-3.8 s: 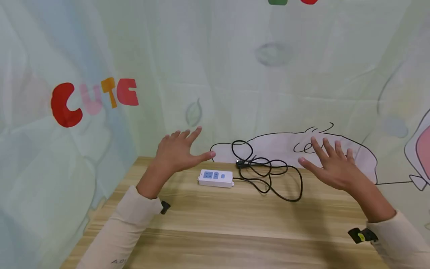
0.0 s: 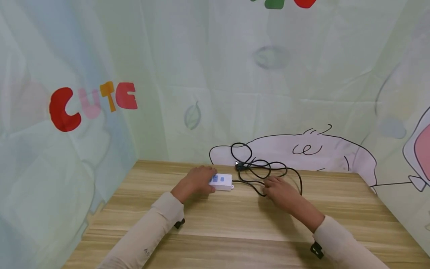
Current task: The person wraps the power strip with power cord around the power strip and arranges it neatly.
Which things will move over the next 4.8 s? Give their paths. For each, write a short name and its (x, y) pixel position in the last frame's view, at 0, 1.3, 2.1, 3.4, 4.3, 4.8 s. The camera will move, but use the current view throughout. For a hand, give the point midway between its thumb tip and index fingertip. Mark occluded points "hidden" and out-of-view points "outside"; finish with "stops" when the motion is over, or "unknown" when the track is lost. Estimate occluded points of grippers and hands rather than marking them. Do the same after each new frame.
white power strip with black cord: (217, 182) (228, 170) (228, 171) (236, 182) (239, 178) (240, 176)
left hand: (208, 181) (219, 172) (218, 171) (224, 178) (229, 176) (230, 176)
right hand: (258, 195) (240, 192) (237, 195) (239, 174) (240, 165) (243, 167)

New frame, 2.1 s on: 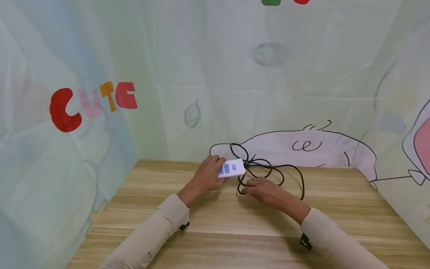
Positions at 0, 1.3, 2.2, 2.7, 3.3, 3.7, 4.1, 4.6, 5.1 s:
white power strip with black cord: (228, 169) (236, 179) (239, 176) (241, 173) (242, 168) (241, 169) (240, 166) (239, 162) (237, 161)
left hand: (219, 169) (224, 176) (229, 174) (230, 173) (231, 169) (230, 170) (229, 167) (226, 164) (222, 162)
right hand: (238, 192) (239, 171) (240, 162) (243, 164) (244, 174) (244, 175) (243, 174) (240, 173) (245, 181)

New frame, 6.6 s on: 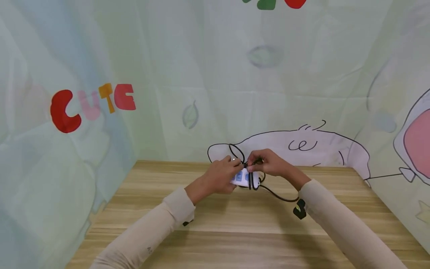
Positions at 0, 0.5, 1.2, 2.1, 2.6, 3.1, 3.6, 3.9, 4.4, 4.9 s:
white power strip with black cord: (243, 177) (244, 168) (242, 160) (239, 153) (236, 151) (231, 145) (228, 145) (229, 149) (233, 156) (237, 161)
left hand: (232, 175) (232, 167) (230, 160) (226, 154) (223, 151) (218, 147) (214, 147) (216, 151) (222, 155) (228, 158)
right hand: (240, 167) (242, 155) (242, 162) (239, 165) (238, 164) (237, 165) (233, 162) (235, 163) (237, 164) (234, 159)

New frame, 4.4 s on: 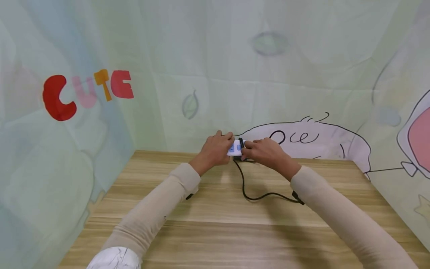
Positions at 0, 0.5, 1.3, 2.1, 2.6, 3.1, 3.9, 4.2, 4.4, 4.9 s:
white power strip with black cord: (234, 148) (237, 153) (247, 150) (237, 132) (234, 132) (225, 134) (235, 156) (241, 158) (242, 156) (244, 145)
left hand: (223, 147) (228, 151) (239, 151) (227, 135) (226, 134) (216, 137) (226, 155) (232, 157) (233, 155) (237, 147)
right hand: (238, 156) (235, 151) (246, 134) (246, 151) (247, 159) (240, 153) (231, 148) (235, 145) (236, 142) (244, 138)

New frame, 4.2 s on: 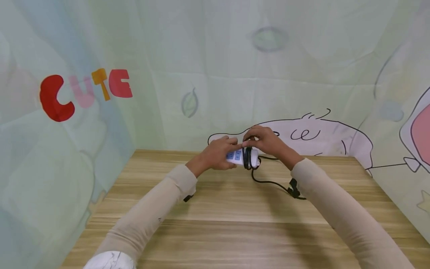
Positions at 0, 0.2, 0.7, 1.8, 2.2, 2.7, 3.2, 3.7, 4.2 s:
white power strip with black cord: (241, 156) (243, 154) (244, 143) (236, 137) (232, 133) (227, 131) (227, 132) (228, 146) (230, 151)
left hand: (233, 156) (233, 154) (237, 146) (225, 137) (221, 134) (215, 132) (213, 133) (217, 146) (222, 151)
right hand: (235, 144) (237, 140) (244, 136) (237, 152) (236, 152) (237, 154) (235, 146) (228, 144) (223, 138)

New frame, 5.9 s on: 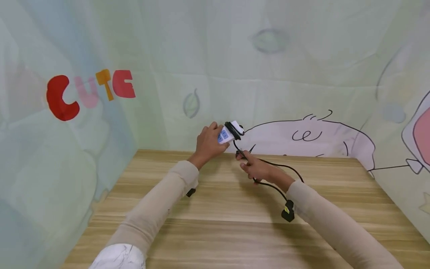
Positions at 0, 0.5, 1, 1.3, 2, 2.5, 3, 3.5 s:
white power strip with black cord: (227, 133) (230, 145) (239, 167) (240, 157) (245, 145) (241, 138) (241, 142) (240, 143)
left hand: (217, 135) (220, 146) (231, 163) (232, 159) (236, 147) (229, 140) (229, 142) (228, 143)
right hand: (230, 161) (232, 168) (228, 162) (231, 140) (242, 129) (237, 152) (235, 157) (232, 160)

